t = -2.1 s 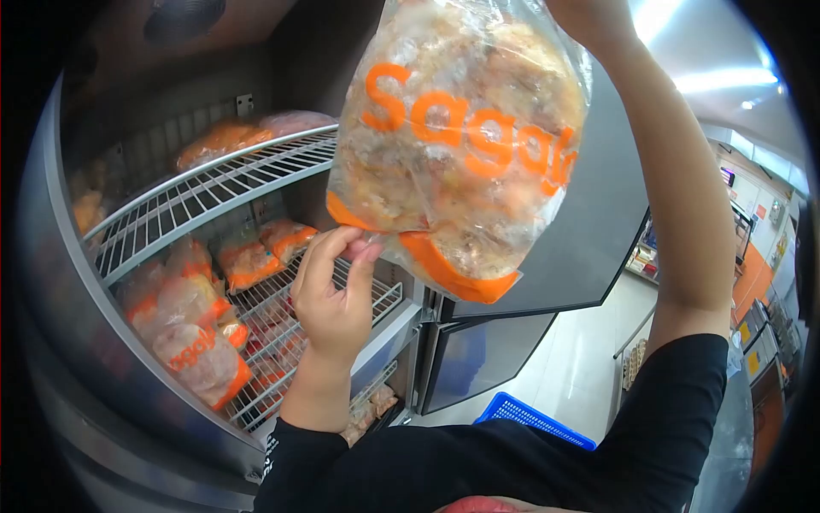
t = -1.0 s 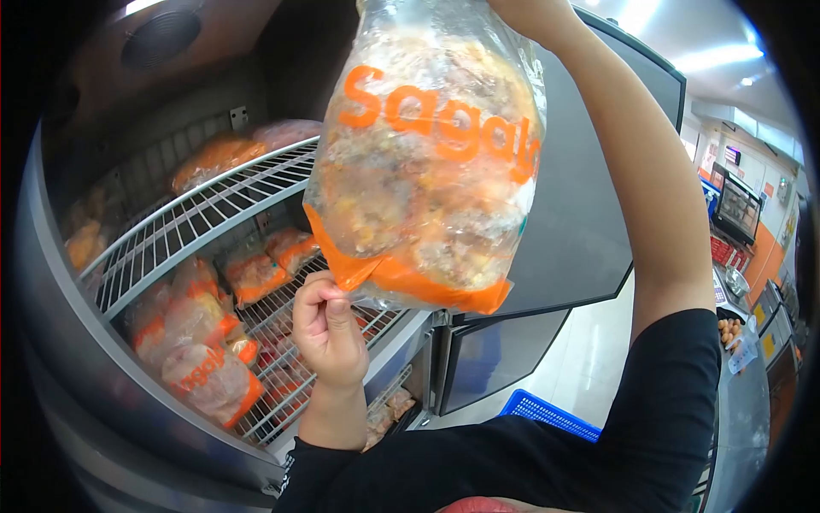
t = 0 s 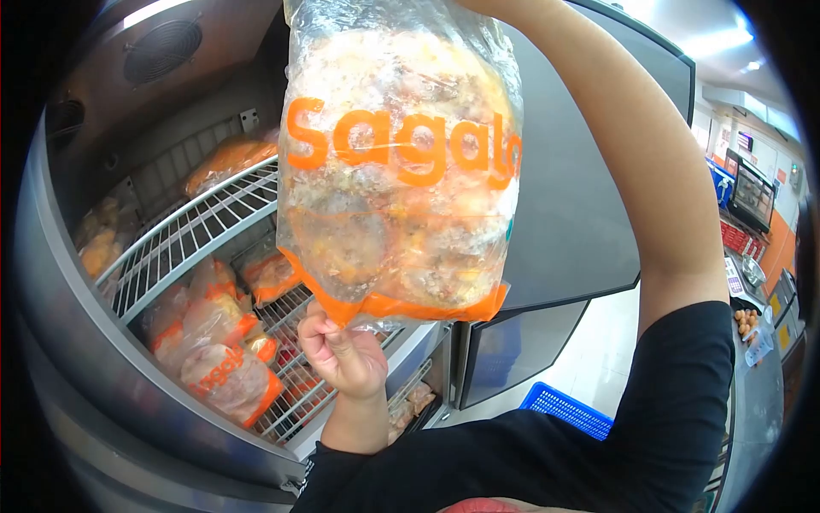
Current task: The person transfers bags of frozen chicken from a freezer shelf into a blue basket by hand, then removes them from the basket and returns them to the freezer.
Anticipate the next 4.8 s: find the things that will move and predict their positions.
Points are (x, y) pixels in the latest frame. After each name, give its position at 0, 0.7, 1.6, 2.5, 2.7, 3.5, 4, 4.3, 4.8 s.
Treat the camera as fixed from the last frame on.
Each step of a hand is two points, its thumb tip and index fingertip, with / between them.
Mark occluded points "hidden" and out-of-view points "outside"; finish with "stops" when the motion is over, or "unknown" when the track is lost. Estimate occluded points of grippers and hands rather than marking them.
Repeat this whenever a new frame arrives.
clear and orange Sagala bag of frozen chicken: (400, 173) (389, 318) (301, 233) hidden hidden hidden hidden (304, 235) (304, 235)
Sagala chicken bag with two teal stickers: hidden hidden hidden (579, 474) (579, 474) (578, 480) (637, 410) (667, 324) (411, 321)
left hand: (333, 327)/(331, 325) (369, 351)/(394, 322) (315, 237)/(292, 235) (520, 382)/(509, 382) (516, 457)/(516, 449) (522, 474)/(518, 472) (537, 466)/(525, 448) (548, 396)/(538, 367) (394, 386)/(397, 351)
right hand: outside (366, 244)/(365, 213) (559, 393)/(558, 392) (590, 506)/(588, 510) (584, 484)/(583, 487) (577, 485)/(575, 485) (629, 429)/(627, 425) (667, 313)/(661, 305) (398, 245)/(391, 221)

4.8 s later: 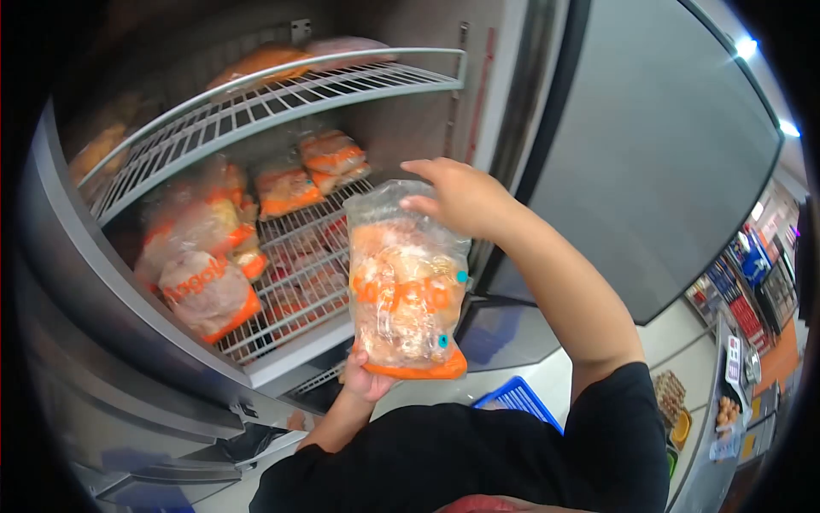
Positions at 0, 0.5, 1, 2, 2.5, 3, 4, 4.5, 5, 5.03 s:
Sagala chicken bag with two teal stickers: (407, 290) (292, 165) (284, 170) (291, 180) stops
yellowish Sagala bag of frozen chicken: (508, 483) (508, 483) (508, 483) (508, 483) (508, 483) (509, 480) (614, 433) (709, 340) (705, 283) (711, 290)
left hand: (368, 351)/(386, 312) (275, 169)/(283, 164) (287, 178)/(269, 167) (477, 290)/(471, 279) (470, 427)/(480, 409) (461, 428)/(460, 403) (518, 454)/(520, 430) (623, 370)/(628, 326) (622, 341)/(618, 302) (623, 341)/(624, 307)
right hand: (418, 202)/(418, 171) (537, 350)/(533, 342) (522, 381)/(524, 377) (564, 482)/(555, 485) (517, 498)/(518, 496) (525, 475)/(527, 472) (613, 455)/(616, 459) (764, 235)/(756, 236) (732, 160)/(725, 160) (733, 161)/(726, 162)

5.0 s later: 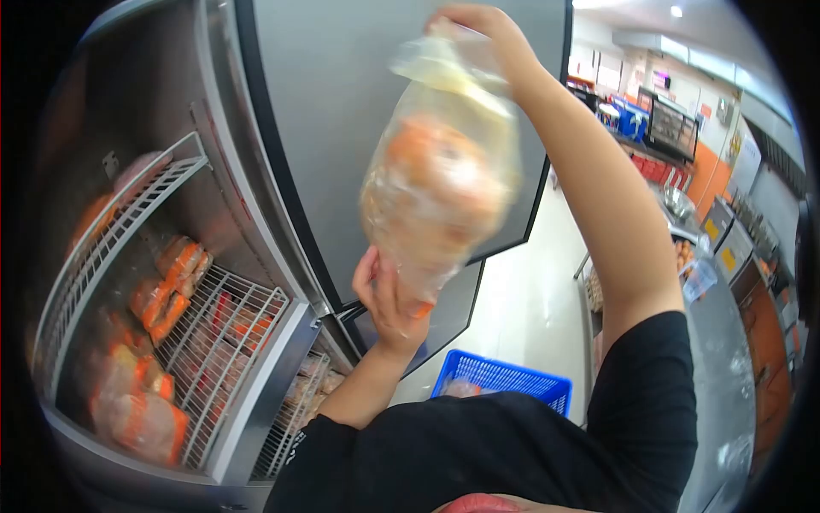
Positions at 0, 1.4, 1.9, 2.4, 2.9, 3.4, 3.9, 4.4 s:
yellowish Sagala bag of frozen chicken: (433, 186) (436, 219) (486, 270) (181, 324) (148, 269) (149, 271) (154, 264) (163, 246)
left hand: (432, 287)/(396, 260) (401, 289)/(408, 237) (428, 312)/(459, 275) (176, 366)/(174, 347) (134, 277)/(131, 276) (144, 290)/(130, 287) (141, 266)/(134, 274) (153, 250)/(146, 251)
right hand: (434, 36)/(433, 43) (495, 24)/(494, 26) (558, 113)/(563, 112) (523, 338)/(514, 336) (458, 359)/(456, 363) (455, 369)/(454, 372) (460, 371)/(458, 373) (444, 368)/(443, 371)

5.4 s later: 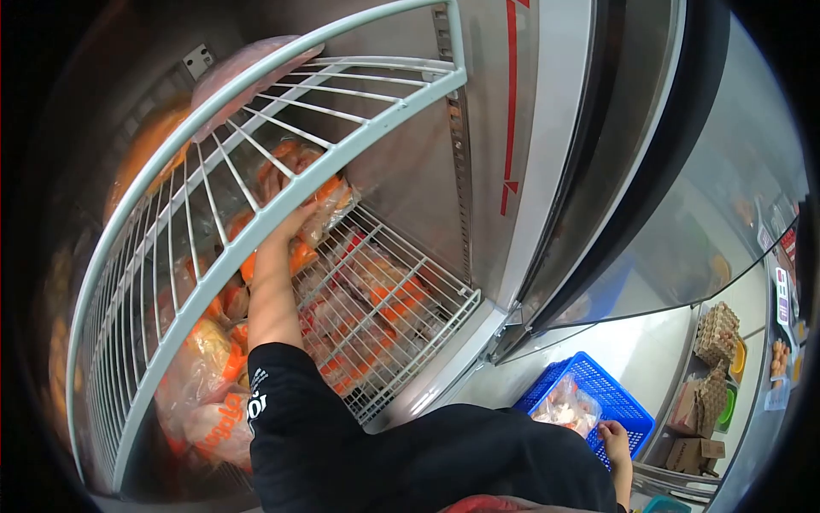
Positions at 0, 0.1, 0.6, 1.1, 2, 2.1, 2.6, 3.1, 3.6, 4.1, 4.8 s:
clear and orange bag of frozen chicken pieces: hidden hidden hidden (573, 435) (573, 435) (573, 435) (577, 437) (573, 435) (629, 455) (564, 499) (230, 231)
left hand: (316, 202)/(297, 161) (311, 198)/(293, 162) (310, 182)/(293, 157) (280, 176)/(270, 162) (541, 446)/(556, 424) (547, 450)/(557, 434) (523, 453)/(521, 443) (516, 470)/(515, 463) (548, 484)/(541, 453) (540, 501)/(524, 452) (200, 249)/(202, 233)
right hand: (601, 426)/(599, 426) (603, 426)/(601, 427) (605, 439)/(604, 439) (610, 447)/(609, 447) (592, 467)/(591, 468) (595, 453)/(594, 451) (575, 442)/(575, 439) (576, 446)/(573, 447) (625, 474)/(624, 470) (595, 508)/(590, 511) (561, 404)/(554, 386)

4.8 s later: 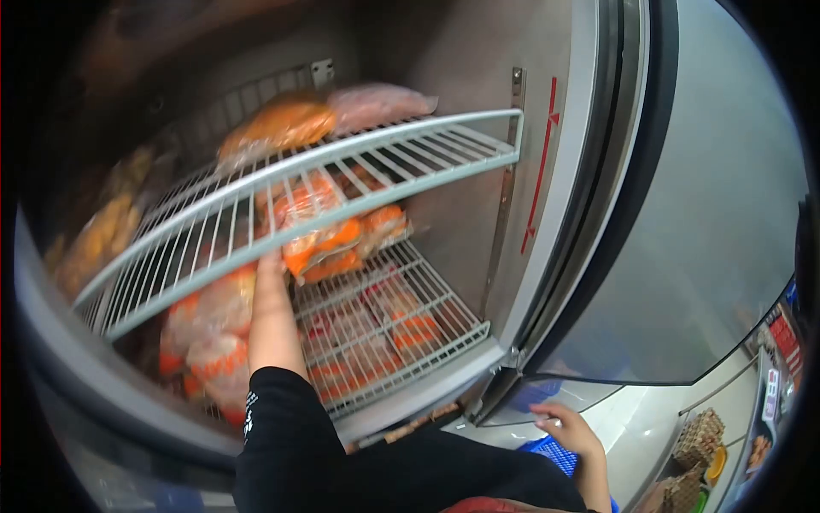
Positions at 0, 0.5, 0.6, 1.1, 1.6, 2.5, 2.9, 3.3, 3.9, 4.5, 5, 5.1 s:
clear and orange bag of frozen chicken pieces: (307, 214) (317, 218) (321, 216) (319, 209) (322, 217) (323, 214) (319, 221) (326, 223) (312, 221) stops
left hand: (279, 215)/(282, 205) (296, 197)/(284, 186) (304, 204)/(292, 187) (325, 223)/(314, 193) (337, 239)/(319, 196) (335, 229)/(324, 195) (335, 238)/(321, 201) (345, 237)/(328, 202) (329, 238)/(312, 211) (329, 242)/(318, 208) (337, 236)/(307, 212) (335, 237)/(306, 214)
right hand: (537, 426)/(533, 411) (537, 442)/(540, 435) (537, 437)/(541, 429) (543, 456)/(549, 447) (547, 470)/(554, 459) (536, 481)/(544, 473) (539, 481)/(547, 471) (561, 490)/(569, 482) (559, 508)/(568, 500) (553, 492)/(562, 483) (549, 484)/(558, 477) (551, 485)/(560, 477)

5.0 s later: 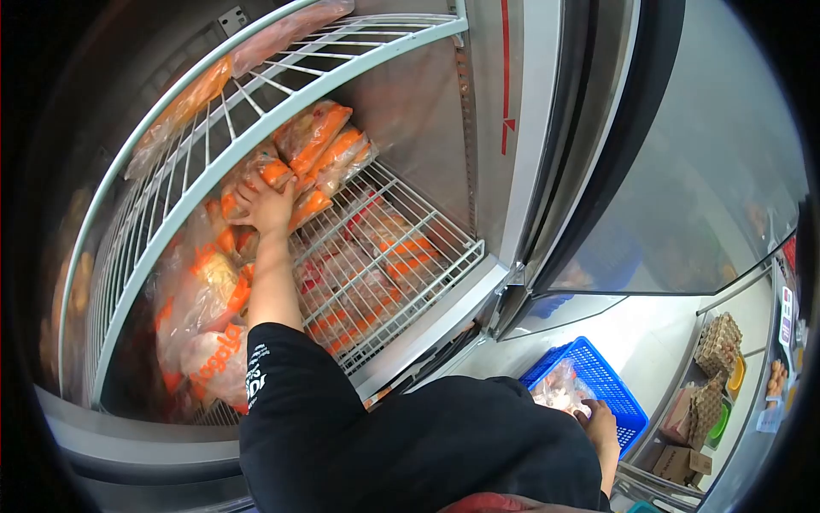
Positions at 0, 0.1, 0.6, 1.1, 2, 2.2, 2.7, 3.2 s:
clear and orange bag of frozen chicken pieces: (255, 182) (253, 183) (253, 182) (265, 174) (279, 177) hidden hidden hidden
left hand: (292, 182)/(253, 169) (290, 185)/(252, 171) (290, 166)/(274, 152) (295, 153)/(280, 140) (388, 201)/(382, 174) (516, 379)/(539, 353) (541, 392)/(536, 380) (540, 393)/(541, 377)
right hand: (577, 414)/(585, 404) (578, 415)/(587, 404) (578, 423)/(587, 414) (566, 428)/(576, 419) (577, 426)/(586, 416) (587, 434)/(591, 429) (563, 464)/(561, 467) (592, 400)/(593, 399)

